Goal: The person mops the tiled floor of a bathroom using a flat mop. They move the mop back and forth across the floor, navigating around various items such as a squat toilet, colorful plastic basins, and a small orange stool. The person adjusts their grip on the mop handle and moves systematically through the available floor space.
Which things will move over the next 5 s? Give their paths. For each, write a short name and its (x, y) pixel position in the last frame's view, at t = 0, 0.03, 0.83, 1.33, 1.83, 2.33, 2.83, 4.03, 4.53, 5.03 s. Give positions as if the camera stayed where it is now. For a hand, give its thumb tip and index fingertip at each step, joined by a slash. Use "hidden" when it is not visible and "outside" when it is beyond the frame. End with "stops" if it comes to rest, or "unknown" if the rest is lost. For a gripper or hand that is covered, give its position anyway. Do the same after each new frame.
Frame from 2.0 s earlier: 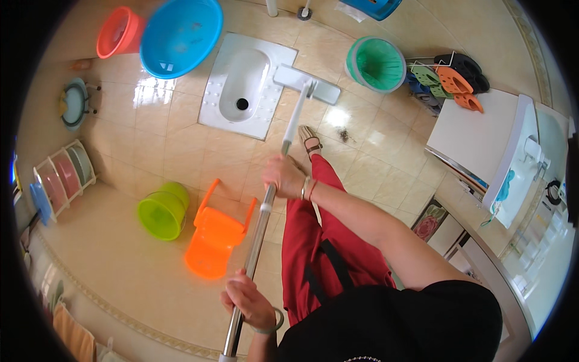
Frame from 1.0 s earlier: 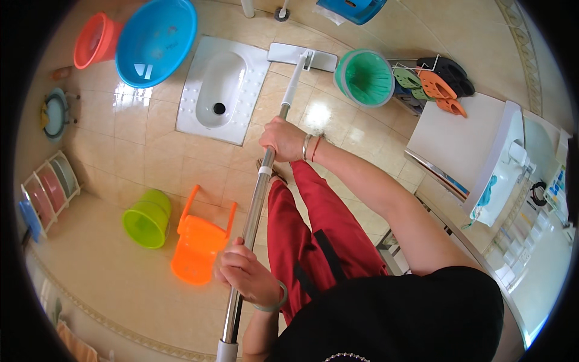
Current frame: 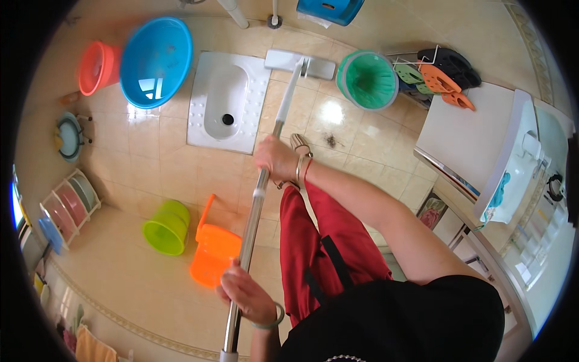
flat mop with metal handle: (261, 184) (260, 190) (273, 144) (262, 197) (243, 218) (175, 137) (207, 164) (246, 189) (272, 242) (330, 236)
left hand: (226, 279)/(239, 289) (225, 288)/(238, 298) (231, 240)/(245, 249) (226, 291)/(236, 303) (211, 325)/(219, 336) (144, 231)/(154, 244) (172, 256)/(190, 276) (220, 273)/(231, 287) (239, 315)/(248, 327) (308, 316)/(305, 323)
right hand: (261, 169)/(266, 170) (260, 178)/(265, 178) (275, 128)/(280, 128) (259, 181)/(264, 182) (247, 199)/(253, 199) (187, 120)/(192, 120) (214, 147)/(221, 147) (243, 159)/(252, 159) (271, 216)/(276, 216) (320, 209)/(324, 213)

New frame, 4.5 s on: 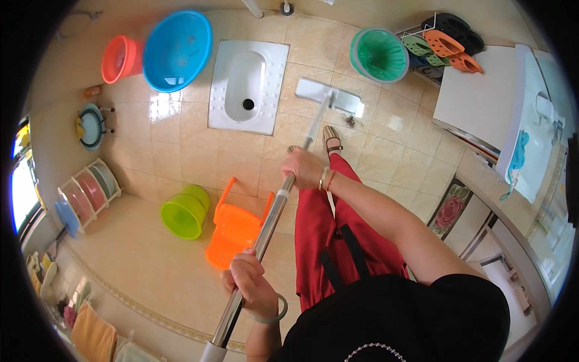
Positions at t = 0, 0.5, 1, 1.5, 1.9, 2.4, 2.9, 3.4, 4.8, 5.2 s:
flat mop with metal handle: (285, 190) (346, 175) (382, 139) (375, 130) (385, 132) (322, 203) (287, 198) (295, 207) (304, 220) (334, 224)
green waste bin with liner: (379, 55) (379, 55) (379, 52) (356, 31) stops
left hand: (237, 260)/(246, 278) (316, 247)/(312, 259) (390, 192)/(369, 208) (395, 202)/(369, 213) (385, 179)/(372, 197) (289, 260)/(287, 275) (254, 279)/(259, 288) (271, 279)/(282, 291) (295, 289)/(304, 299) (335, 297)/(335, 305)
right hand: (287, 175)/(293, 175) (337, 163)/(341, 166) (367, 128)/(370, 131) (356, 122)/(358, 125) (372, 123)/(378, 125) (319, 186)/(323, 187) (290, 172)/(293, 173) (288, 183)/(294, 184) (294, 195)/(298, 196) (320, 186)/(326, 186)

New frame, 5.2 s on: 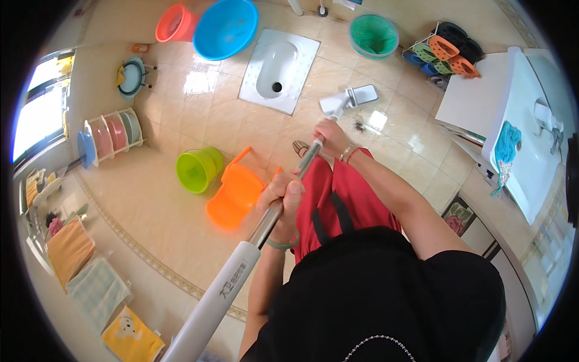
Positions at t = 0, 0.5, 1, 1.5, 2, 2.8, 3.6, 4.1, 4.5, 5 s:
flat mop with metal handle: (312, 152) (306, 132) (273, 168) (183, 174) (165, 137) (144, 130) (95, 122) (92, 76) (99, 52) (105, 50)
left hand: (292, 182)/(291, 196) (300, 155)/(301, 169) (256, 197)/(247, 208) (139, 217)/(154, 223) (140, 159)/(142, 165) (118, 148)/(116, 160) (78, 135)/(77, 144) (79, 83)/(75, 90) (85, 57)/(82, 63) (89, 56)/(87, 62)
right hand: (313, 137)/(318, 138) (305, 113)/(309, 113) (282, 153)/(290, 152) (202, 153)/(208, 148) (181, 125)/(180, 121) (161, 123)/(163, 122) (108, 112)/(111, 111) (103, 69)/(106, 68) (112, 46)/(115, 45) (119, 46)/(120, 43)

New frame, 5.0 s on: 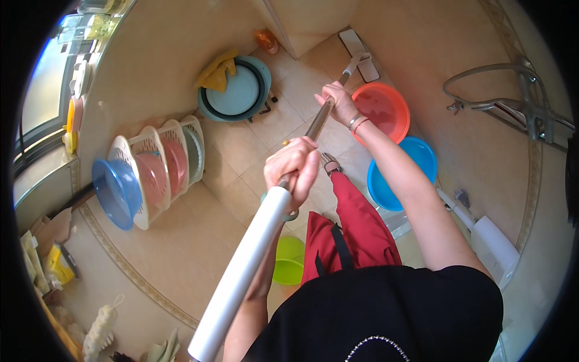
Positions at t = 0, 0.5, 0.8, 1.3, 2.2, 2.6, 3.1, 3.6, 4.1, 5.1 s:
flat mop with metal handle: (319, 120) (285, 153) (271, 185) (277, 242) (297, 301) (308, 255) (281, 222) (279, 205) (278, 180) (291, 299)
left hand: (316, 155)/(300, 174) (261, 202)/(256, 221) (249, 239)/(247, 256) (267, 292)/(271, 299) (303, 342)/(299, 348) (320, 301)/(314, 310) (291, 271)/(286, 287) (291, 254)/(285, 271) (293, 225)/(287, 244) (292, 334)/(291, 340)
right hand: (316, 97)/(327, 100) (288, 128)/(293, 131) (272, 157)/(277, 158) (277, 213)/(278, 213) (292, 265)/(295, 266) (297, 219)/(303, 214) (273, 182)/(277, 181) (269, 167)/(269, 164) (266, 144)/(268, 142) (288, 267)/(290, 264)

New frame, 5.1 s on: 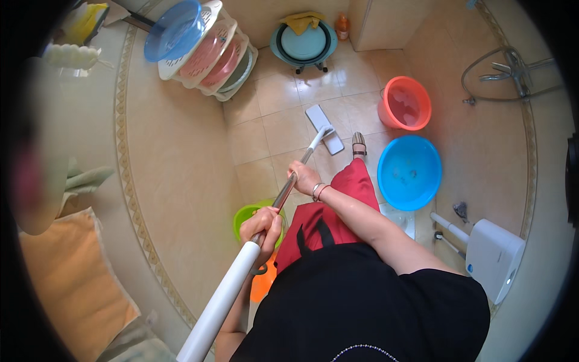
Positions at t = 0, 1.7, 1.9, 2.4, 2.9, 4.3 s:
flat mop with metal handle: (286, 191) (300, 131) (296, 116) (289, 156) (275, 186) (265, 161)
left hand: (279, 214)/(270, 230) (306, 152)/(298, 162) (301, 131)/(292, 142) (289, 173)/(284, 187) (261, 217)/(263, 230) (239, 184)/(244, 201)
right hand: (290, 172)/(292, 172) (298, 118)/(296, 117) (295, 106)/(293, 105) (290, 140)/(293, 138) (277, 171)/(282, 168) (268, 157)/(271, 156)

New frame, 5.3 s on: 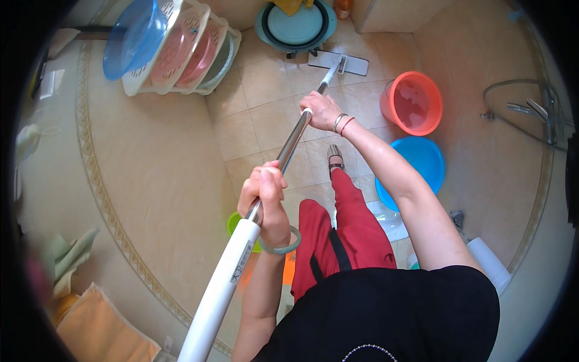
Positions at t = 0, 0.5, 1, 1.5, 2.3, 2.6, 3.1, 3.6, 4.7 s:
flat mop with metal handle: (299, 129) (293, 126) (297, 128) (284, 162) (272, 165) (269, 152) (263, 144) (224, 83) (221, 34)
left hand: (262, 174)/(272, 194) (250, 151)/(264, 178) (256, 163)/(269, 187) (222, 204)/(235, 230) (188, 227)/(201, 232) (169, 206)/(175, 204) (157, 183)/(161, 181) (200, 43)/(199, 46) (282, 36)/(279, 22)
right hand: (303, 116)/(305, 114) (298, 111)/(301, 111) (300, 113)/(302, 112) (287, 148)/(290, 146) (298, 66)/(295, 71) (301, 29)/(309, 20) (277, 80)/(278, 82) (281, 46)/(286, 40) (285, 43)/(282, 34)

